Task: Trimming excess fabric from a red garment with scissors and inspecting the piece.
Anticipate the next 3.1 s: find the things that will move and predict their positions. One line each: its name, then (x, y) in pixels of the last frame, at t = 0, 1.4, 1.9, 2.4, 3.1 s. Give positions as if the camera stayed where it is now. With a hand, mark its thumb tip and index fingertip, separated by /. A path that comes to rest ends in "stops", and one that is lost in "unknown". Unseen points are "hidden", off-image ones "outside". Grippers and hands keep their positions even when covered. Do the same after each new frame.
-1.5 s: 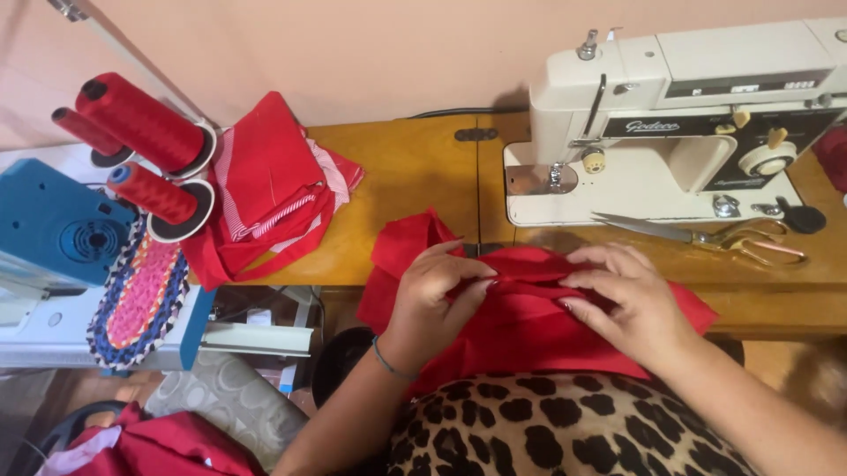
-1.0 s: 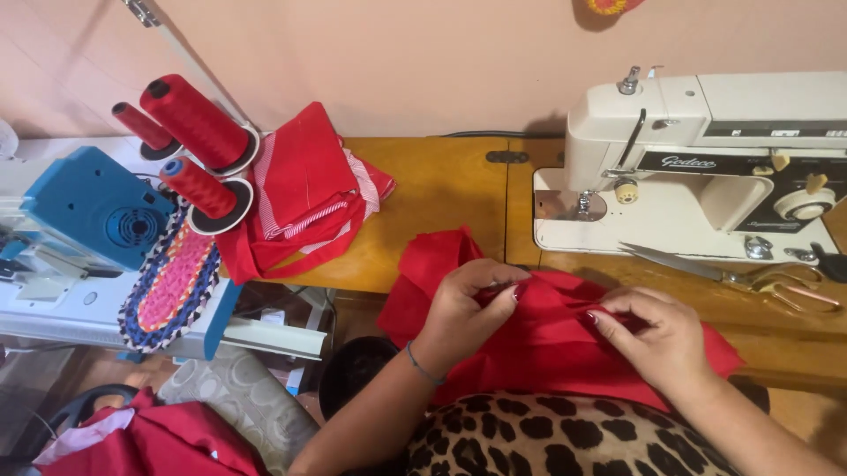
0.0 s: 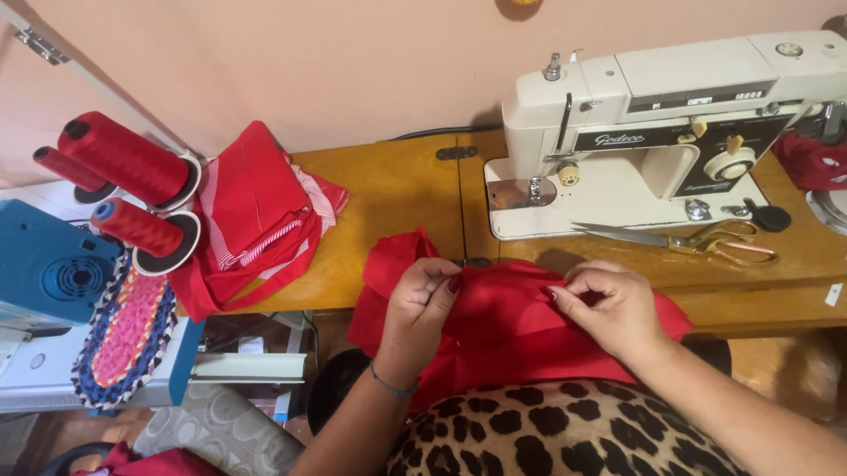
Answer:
red garment: (510, 324) (520, 309) (520, 308) (506, 305) (503, 301)
left hand: (448, 281)/(454, 273) (530, 335)/(530, 329) (509, 307)/(511, 295) (491, 296)/(491, 286) (490, 293)/(491, 288)
right hand: (549, 292)/(565, 299) (554, 242)/(556, 234) (550, 246)/(552, 237) (552, 255)/(552, 242) (551, 253)/(551, 242)

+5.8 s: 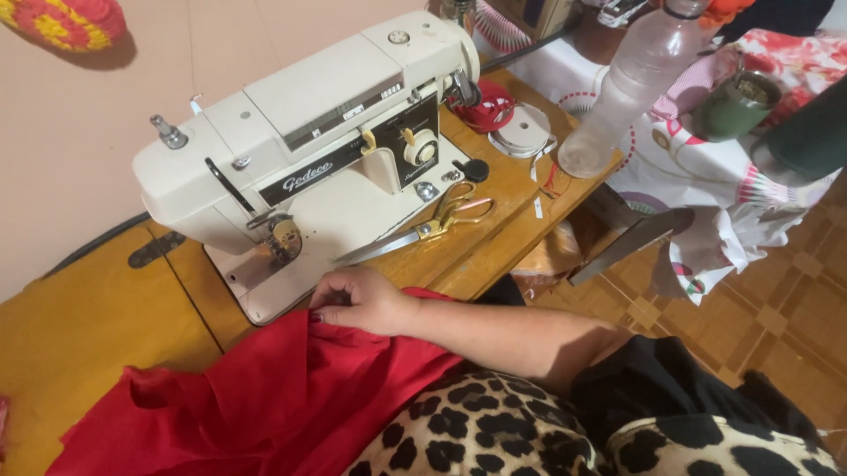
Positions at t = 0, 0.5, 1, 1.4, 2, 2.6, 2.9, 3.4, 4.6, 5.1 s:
red garment: (285, 403) (300, 380) (309, 368) (315, 364) (312, 409) (299, 433) (298, 424) (314, 405) (320, 383) (277, 431)
gold-handled scissors: (426, 230) (426, 230) (426, 230) (426, 230) (426, 230) (421, 241) (436, 234) (519, 252) hidden hidden
right hand: (314, 314)/(313, 305) (363, 297)/(348, 280) (573, 215)/(555, 173) (616, 239)/(609, 216) (446, 305)/(433, 286) (435, 244)/(426, 222) (448, 240)/(448, 222) (535, 272)/(530, 258) (485, 175)/(490, 183) (317, 368)/(258, 333)

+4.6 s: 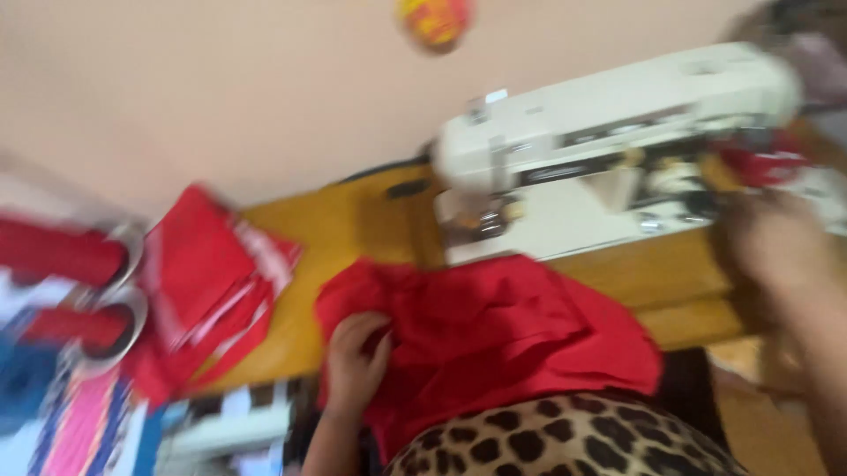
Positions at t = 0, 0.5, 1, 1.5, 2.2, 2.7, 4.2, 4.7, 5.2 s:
red garment: (490, 337) (455, 351) (467, 342) (462, 353) (469, 344) (476, 343) (480, 401) (462, 393) (472, 374)
left hand: (385, 334)/(387, 321) (382, 339)/(386, 337) (397, 390)/(398, 387) (436, 434)/(442, 432) (321, 403)/(317, 381) (340, 389)/(332, 390) (445, 369)/(415, 344) (386, 361)/(391, 343) (482, 395)/(457, 361)
right hand: (729, 224)/(732, 234) (499, 323)/(472, 273) (528, 276)/(538, 294) (490, 330)/(467, 326) (517, 394)/(505, 382) (494, 396)/(487, 389) (464, 347)/(450, 332) (485, 313)/(478, 321) (485, 327)/(477, 332)

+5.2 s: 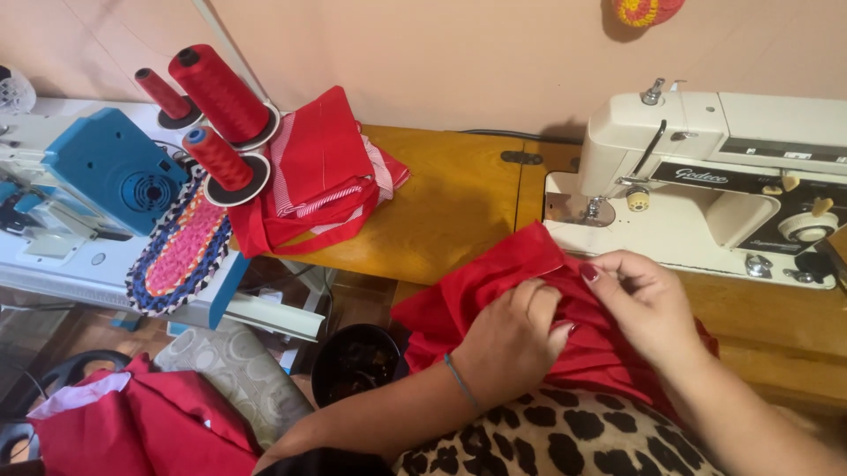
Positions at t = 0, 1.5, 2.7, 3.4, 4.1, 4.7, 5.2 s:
red garment: (562, 311) (551, 223) (663, 347) (579, 349) (559, 342) (554, 353) (560, 355)
left hand: (570, 328)/(556, 293) outside (625, 368)/(612, 324) (576, 313)/(578, 302) (549, 305)/(561, 246) (591, 318)/(602, 329) (597, 319)/(597, 333)
right hand: (589, 276)/(579, 278) (793, 263)/(765, 259) (741, 277)/(722, 286) (683, 284)/(662, 276) (627, 315)/(600, 303) (633, 326)/(609, 309) (620, 337)/(610, 314)

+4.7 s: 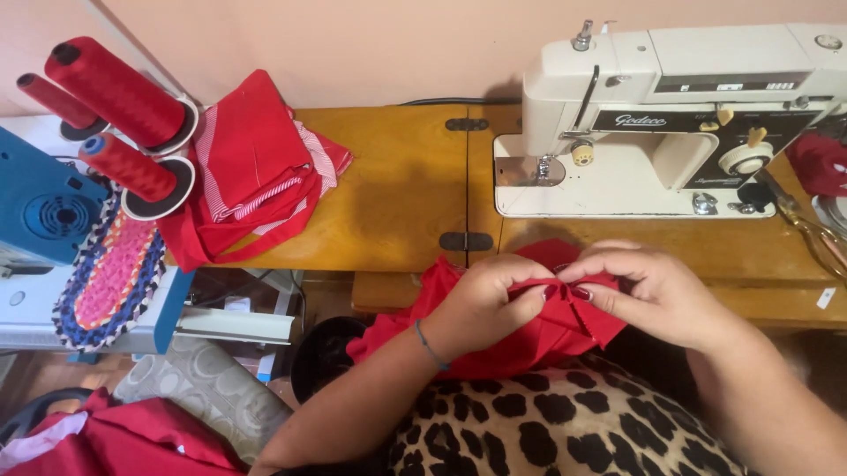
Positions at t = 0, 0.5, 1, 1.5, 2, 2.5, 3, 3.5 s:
left hand: (541, 290)/(554, 300) (548, 289)/(550, 304) (546, 292)/(559, 300) (548, 294)/(564, 299) (547, 300)/(564, 302) (551, 307)/(565, 305) (559, 302)/(563, 306) (562, 298)/(554, 317)
right hand: (585, 292)/(560, 277) (574, 304)/(562, 282) (562, 324)/(560, 274) (584, 294)/(570, 290) (583, 301)/(566, 292) (581, 308)/(567, 301) (574, 311)/(572, 301) (574, 312)/(568, 300)

